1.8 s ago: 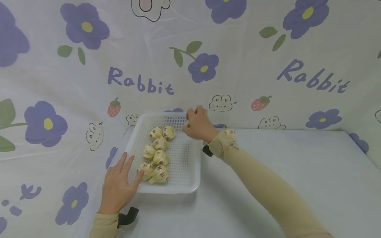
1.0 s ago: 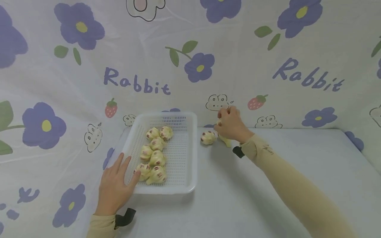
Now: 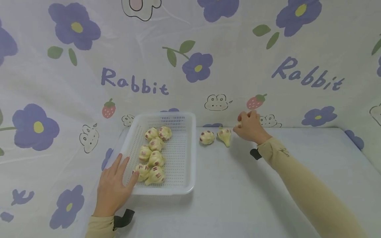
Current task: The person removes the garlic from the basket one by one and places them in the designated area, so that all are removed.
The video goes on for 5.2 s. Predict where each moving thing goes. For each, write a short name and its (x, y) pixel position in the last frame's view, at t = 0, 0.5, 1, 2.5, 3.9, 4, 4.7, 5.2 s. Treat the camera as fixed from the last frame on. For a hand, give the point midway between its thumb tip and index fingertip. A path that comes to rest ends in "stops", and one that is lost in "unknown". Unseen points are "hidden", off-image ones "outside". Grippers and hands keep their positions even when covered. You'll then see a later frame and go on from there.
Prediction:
purple-streaked garlic bulb: (240, 126) (241, 132) (239, 136) (243, 137) stops
right hand: (237, 125) (236, 130) (236, 134) (238, 125) (222, 124) (217, 124) (191, 136) (178, 140)

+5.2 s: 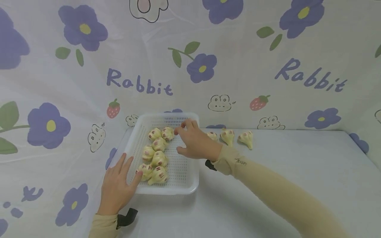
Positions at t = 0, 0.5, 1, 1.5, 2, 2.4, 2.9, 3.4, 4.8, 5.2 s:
purple-streaked garlic bulb: (159, 159) (159, 159) (159, 159) (159, 159) (158, 162) (157, 162) (158, 162) (158, 162) (156, 155) (158, 150)
right hand: (182, 140) (169, 143) (163, 143) (158, 145) (158, 149) (160, 153) (162, 153) (164, 155) (156, 148) (161, 147)

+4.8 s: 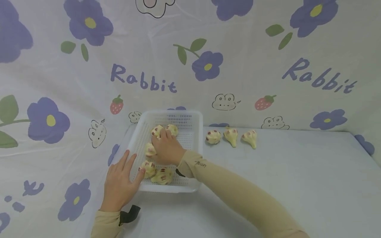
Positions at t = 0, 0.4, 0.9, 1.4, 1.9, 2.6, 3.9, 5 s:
purple-streaked garlic bulb: (158, 153) (161, 148) (174, 145) (189, 144) (202, 144) (213, 142) (212, 153) (213, 154)
right hand: (158, 145) (164, 144) (179, 143) (192, 142) (202, 141) (213, 139) (210, 148) (213, 141)

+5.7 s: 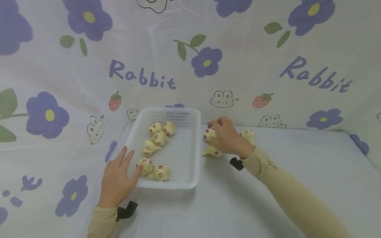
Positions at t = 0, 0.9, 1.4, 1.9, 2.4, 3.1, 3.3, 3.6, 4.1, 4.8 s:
right hand: (210, 133) (181, 144) (168, 149) (154, 152) (152, 155) (146, 161) (146, 163) stops

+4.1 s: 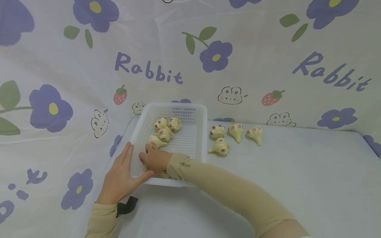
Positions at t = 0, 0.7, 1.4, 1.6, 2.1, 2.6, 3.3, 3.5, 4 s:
purple-streaked garlic bulb: (148, 165) (147, 162) (147, 152) (147, 151) (152, 151) (164, 149) (185, 146) (191, 146) (210, 145)
right hand: (153, 162) (153, 160) (152, 151) (153, 151) (158, 151) (170, 149) (187, 147) (193, 146) (211, 145)

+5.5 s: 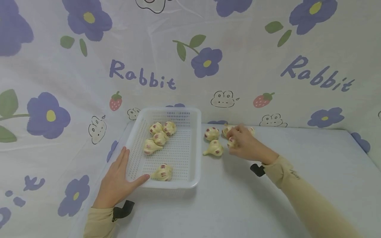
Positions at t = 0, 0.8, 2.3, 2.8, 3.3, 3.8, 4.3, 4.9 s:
right hand: (230, 143) (226, 149) (228, 142) (227, 136) (222, 137) (208, 140) (189, 148) (178, 151)

